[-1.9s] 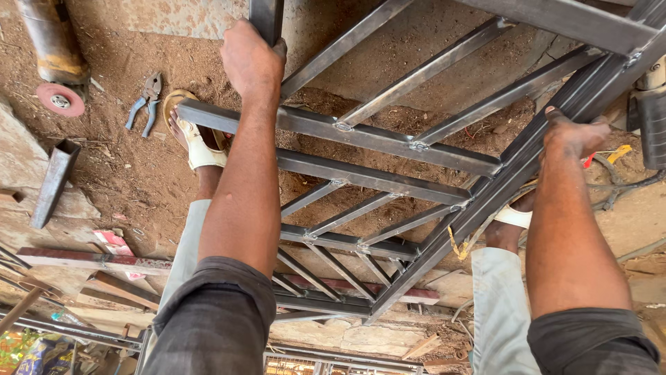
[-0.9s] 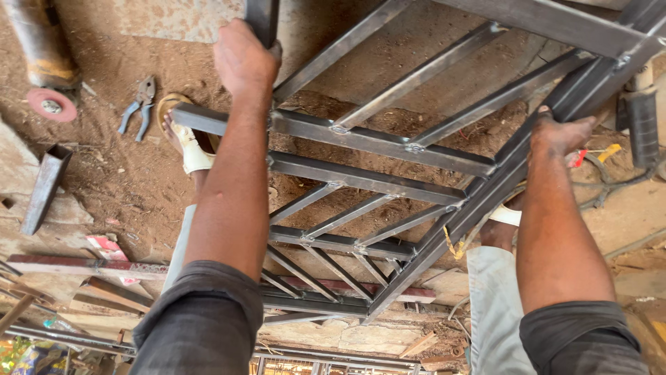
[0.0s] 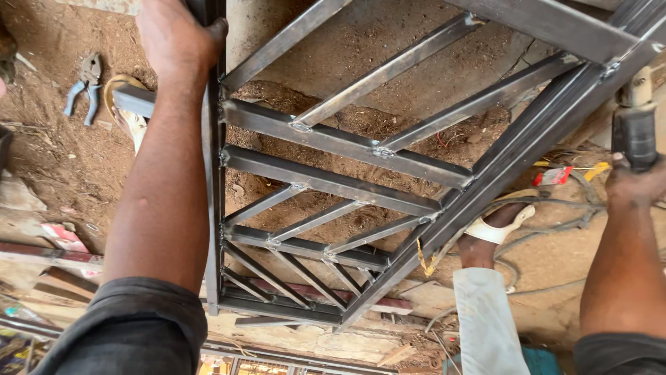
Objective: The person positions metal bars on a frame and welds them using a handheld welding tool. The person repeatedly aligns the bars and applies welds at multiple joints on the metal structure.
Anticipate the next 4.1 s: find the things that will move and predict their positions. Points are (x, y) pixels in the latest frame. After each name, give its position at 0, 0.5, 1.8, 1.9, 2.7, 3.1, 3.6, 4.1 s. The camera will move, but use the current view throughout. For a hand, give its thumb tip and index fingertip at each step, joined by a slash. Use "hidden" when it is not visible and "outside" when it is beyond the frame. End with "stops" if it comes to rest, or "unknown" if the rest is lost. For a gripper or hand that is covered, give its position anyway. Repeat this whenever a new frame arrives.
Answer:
welding electrode holder: (637, 117) outside (229, 94) (228, 97) (214, 68) (200, 113) (173, 111) (182, 105)
steel frame with diagonal bars: (343, 179) (330, 179) (306, 182) (305, 182) (307, 183) (309, 183) (300, 185) (300, 186)
left hand: (225, 24)/(183, 7) (226, 24)/(193, 13) (219, 28)/(203, 22) stops
right hand: (615, 143)/(645, 137) (658, 290)/(629, 282) (275, 164)/(317, 146) (276, 166)/(313, 143) (276, 159)/(311, 138) (267, 153)/(306, 131) (250, 165)/(289, 139) (255, 160)/(289, 137)

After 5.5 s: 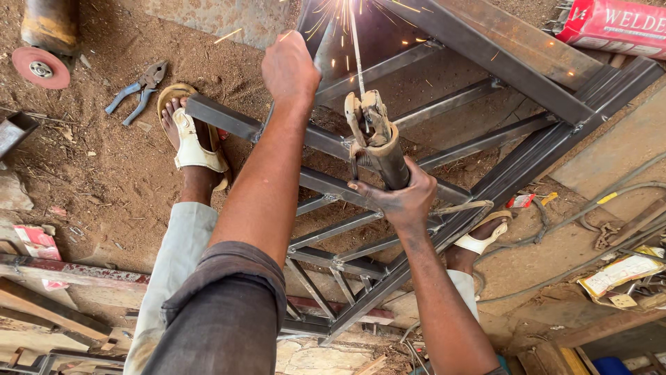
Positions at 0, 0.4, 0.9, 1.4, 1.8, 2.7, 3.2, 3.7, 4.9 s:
welding electrode holder: (379, 141) (377, 138) (507, 223) (528, 234) (539, 219) (543, 218) (550, 217) (612, 316) outside
steel frame with diagonal bars: (360, 194) (357, 196) (330, 191) (294, 181) (293, 180) (295, 179) (296, 180) (323, 180) (376, 295)
left hand: (312, 60)/(297, 55) (316, 60)/(296, 51) (302, 58)/(279, 50) (265, 50)/(223, 15) (270, 50)/(230, 18) (273, 49)/(227, 18) (272, 48)/(226, 19) (301, 75)/(246, 29) outside
right hand: (355, 183)/(386, 162) (353, 183)/(381, 161) (447, 237)/(466, 226) (486, 238)/(490, 238) (496, 226)/(494, 231) (496, 223)/(499, 226) (500, 222)/(504, 221) (560, 319)/(570, 311) outside

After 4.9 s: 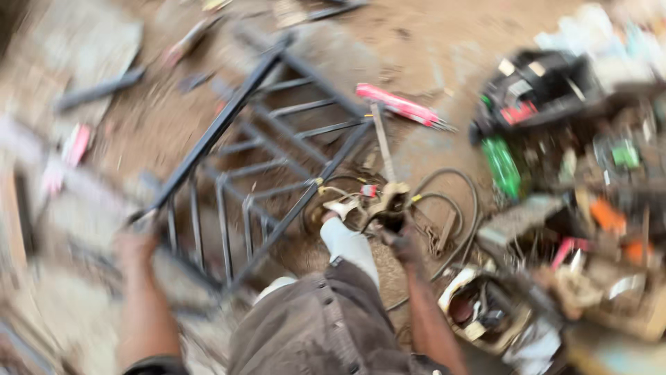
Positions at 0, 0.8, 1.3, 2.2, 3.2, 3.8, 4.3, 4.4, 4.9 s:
welding electrode holder: (391, 208) (192, 340) (131, 311) (211, 273) (214, 265) (213, 264) (166, 256) (157, 253) (153, 251)
steel frame with diagonal bars: (260, 161) (241, 181) (241, 181) (251, 233) (211, 213) (200, 212) (191, 210) stops
left hand: (157, 217)/(143, 219) outside outside (224, 278)/(222, 285) (172, 242)/(172, 246) (173, 244)/(168, 250) (176, 246)/(169, 254) stops
right hand: (378, 231)/(384, 215) (211, 372)/(203, 345) (143, 334)/(131, 312) (210, 289)/(215, 269) (208, 281)/(217, 260) (210, 281)/(212, 263) (163, 273)/(167, 255) (156, 268)/(158, 252) (152, 265)/(154, 250)

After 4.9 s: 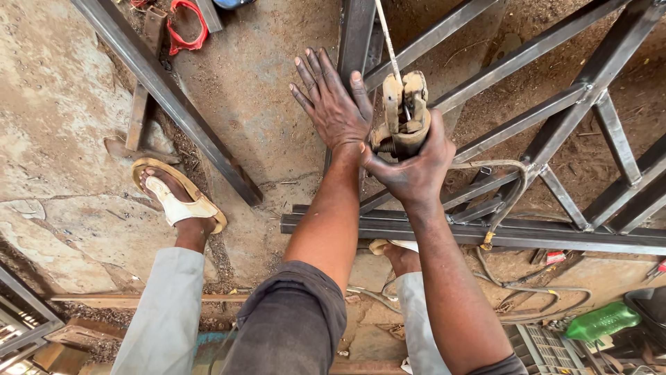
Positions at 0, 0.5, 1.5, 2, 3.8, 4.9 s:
welding electrode holder: (406, 117) (406, 114) (412, 111) (427, 125) (293, 313) (314, 269)
left hand: (354, 73)/(317, 50) (351, 73)/(318, 51) (352, 73)/(320, 55) (352, 74)/(319, 54) (228, 176)/(225, 170) (231, 241)/(227, 232)
right hand: (362, 143)/(406, 115) (364, 141)/(403, 118) (368, 142)/(407, 112) (376, 142)/(420, 105) (277, 345)/(306, 311) (292, 282)/(317, 252)

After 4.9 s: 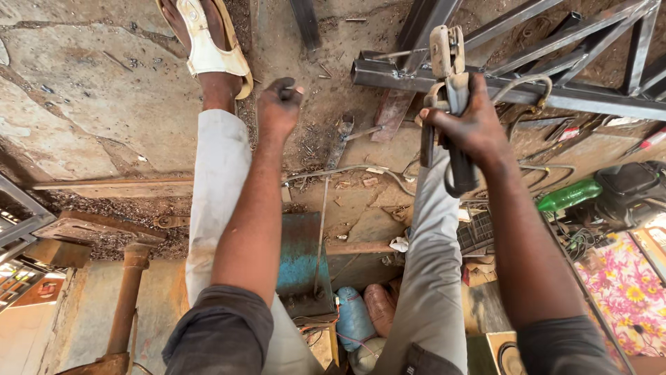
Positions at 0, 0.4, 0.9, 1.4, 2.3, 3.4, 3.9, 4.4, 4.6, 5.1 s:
welding electrode holder: (453, 99) (460, 75) (464, 67) (475, 48) (470, 44) outside outside outside outside (597, 258)
left hand: (301, 92)/(291, 82) (344, 109)/(335, 105) (324, 110)/(315, 106) (329, 108)/(319, 108) (328, 105)/(319, 103) (415, 136)/(402, 107) (426, 131)/(420, 93) (405, 131)/(399, 91) (398, 117)/(383, 91) (465, 183)/(453, 153)
right hand: (425, 115)/(451, 82) (431, 89)/(451, 62) (439, 73)/(456, 49) (447, 55)/(455, 38) (445, 53)/(454, 37) outside unknown

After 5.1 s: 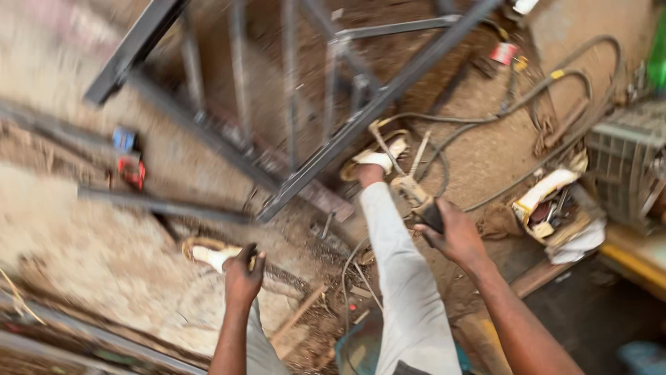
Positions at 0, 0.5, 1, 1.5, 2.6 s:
welding electrode holder: (421, 204) outside outside outside outside
left hand: (261, 254)/(252, 244) (354, 186)/(338, 160) (400, 224)/(360, 218) outside/(641, 97) outside
right hand: (414, 227)/(430, 202) outside outside outside outside

